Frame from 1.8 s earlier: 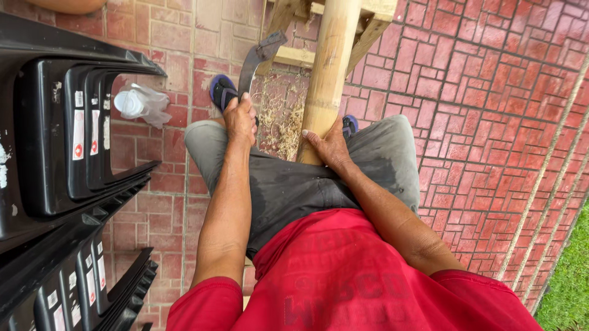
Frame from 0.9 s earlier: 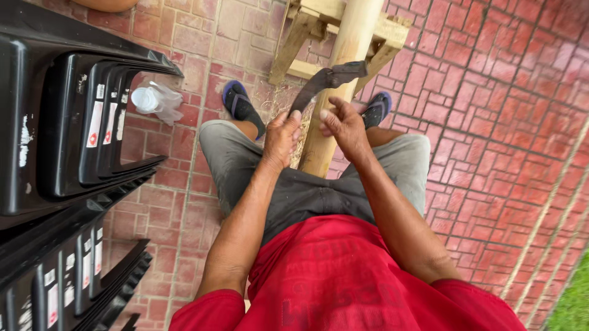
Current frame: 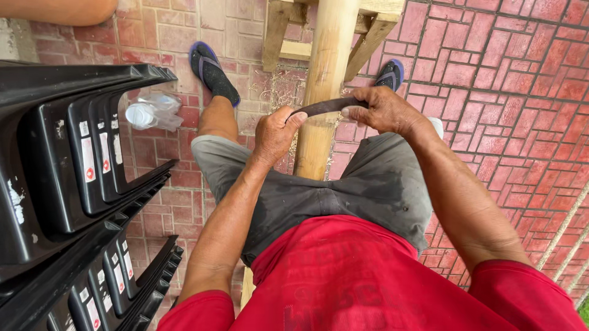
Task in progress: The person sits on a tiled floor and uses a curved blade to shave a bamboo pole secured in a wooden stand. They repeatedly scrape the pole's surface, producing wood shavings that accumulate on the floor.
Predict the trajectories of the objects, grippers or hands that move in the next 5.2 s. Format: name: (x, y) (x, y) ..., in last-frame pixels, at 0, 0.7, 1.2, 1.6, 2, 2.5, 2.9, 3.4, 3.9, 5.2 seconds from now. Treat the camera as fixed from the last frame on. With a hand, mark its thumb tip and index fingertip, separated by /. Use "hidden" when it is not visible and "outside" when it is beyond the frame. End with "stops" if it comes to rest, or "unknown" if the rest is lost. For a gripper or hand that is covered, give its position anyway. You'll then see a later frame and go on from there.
curved dark metal blade: (326, 106) (336, 67) (341, 8) (337, 16) (323, 86) (340, 19) (338, 24) (333, 26) (339, 41) (334, 10)
left hand: (304, 116)/(297, 120) (315, 66)/(301, 76) (323, 8)/(312, 7) (320, 16)/(312, 17) (310, 83)/(295, 85) (323, 21)/(308, 25) (322, 27)/(309, 32) (336, 58)/(321, 34) (323, 62)/(335, 68) (320, 9)/(307, 13)
right hand: (343, 114)/(344, 109) (355, 69)/(356, 76) (365, 9)/(369, 1) (356, 20)/(364, 19) (340, 85)/(350, 86) (354, 33)/(364, 32) (353, 37)/(363, 27) (352, 70)/(352, 69) (360, 49)/(371, 18) (357, 15)/(359, 12)

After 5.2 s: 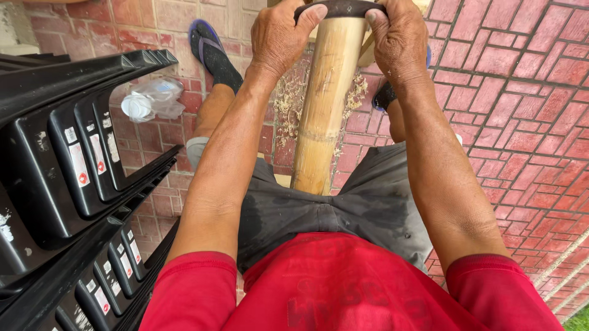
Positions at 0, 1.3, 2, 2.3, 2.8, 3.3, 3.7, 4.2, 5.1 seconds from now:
curved dark metal blade: (341, 8) (339, 39) (339, 36) (320, 127) (335, 67) (341, 42) (315, 124) (330, 41) (331, 47)
left hand: (322, 11)/(308, 11) (319, 38)/(301, 43) (317, 42)/(302, 44) (302, 124)/(289, 129) (321, 58)/(304, 63) (317, 57)/(298, 58) (294, 128)/(280, 132) (297, 55)/(282, 60) (302, 59)/(289, 61)
right hand: (370, 15)/(374, 11) (362, 35)/(375, 37) (365, 41)/(375, 38) (342, 118)/(352, 113) (364, 56)/(373, 56) (361, 59)/(371, 58) (338, 125)/(347, 120) (367, 38)/(373, 41) (373, 43)/(378, 49)

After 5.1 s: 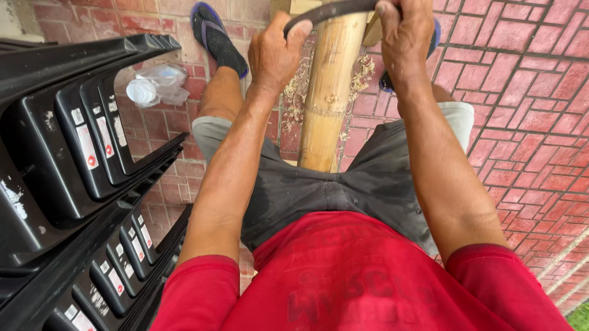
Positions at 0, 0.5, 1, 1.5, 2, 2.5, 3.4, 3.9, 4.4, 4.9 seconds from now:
curved dark metal blade: (337, 9) (324, 86) (344, 12) (347, 17) (351, 15) (344, 35) (336, 71) (331, 88) (323, 121) (332, 137)
left hand: (307, 23)/(294, 27) (300, 92)/(292, 95) (328, 9)/(311, 12) (324, 20)/(313, 19) (330, 28)/(311, 31) (322, 36)/(310, 39) (318, 76)/(304, 79) (314, 99)/(302, 100) (303, 125)/(294, 123) (330, 170)/(321, 146)
right hand: (382, 4)/(387, 10) (354, 86)/(361, 80) outside/(387, 3) (378, 13)/(388, 18) (376, 29)/(385, 34) (372, 31)/(384, 35) (361, 76)/(367, 77) (358, 96)/(364, 99) (351, 115)/(357, 116) (334, 170)/(358, 133)

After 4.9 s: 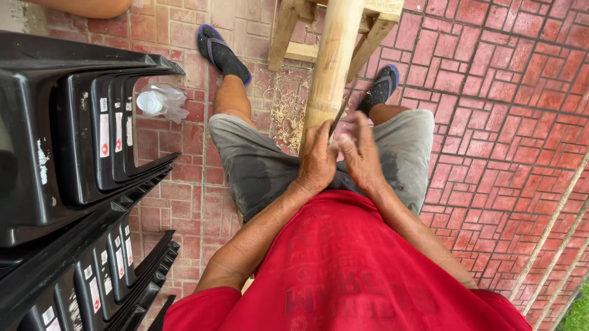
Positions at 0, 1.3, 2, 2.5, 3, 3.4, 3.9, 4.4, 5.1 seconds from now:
curved dark metal blade: (339, 115) (342, 34) (338, 65) (341, 40) (339, 47) (338, 49) (333, 79) (333, 92) (329, 101)
left hand: (336, 144)/(330, 122) (327, 37)/(313, 40) (325, 63)/(312, 69) (328, 40)/(315, 44) (324, 51)/(311, 56) (321, 62)/(309, 70) (320, 76)/(307, 81) (318, 86)/(307, 92) (315, 88)/(307, 93)
right hand: (341, 141)/(357, 115) (360, 46)/(359, 41) (352, 66)/(357, 63) (354, 50)/(364, 42) (350, 57)/(360, 52) (348, 64)/(358, 57) (346, 79)/(356, 74) (343, 95)/(352, 87) (343, 95)/(352, 87)

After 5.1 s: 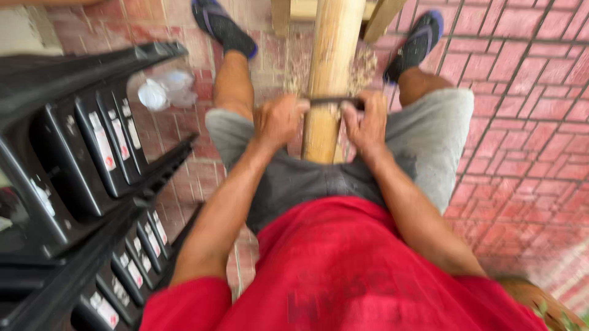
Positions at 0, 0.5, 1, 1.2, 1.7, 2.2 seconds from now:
curved dark metal blade: (327, 100) (333, 70) (333, 85) outside (328, 86) outside
left hand: (307, 88)/(298, 93) (308, 80)/(299, 87) (310, 83)/(300, 86) outside (307, 89)/(299, 92) outside
right hand: (346, 90)/(358, 79) (349, 82)/(361, 71) (350, 81)/(361, 73) outside (348, 88)/(359, 81) outside

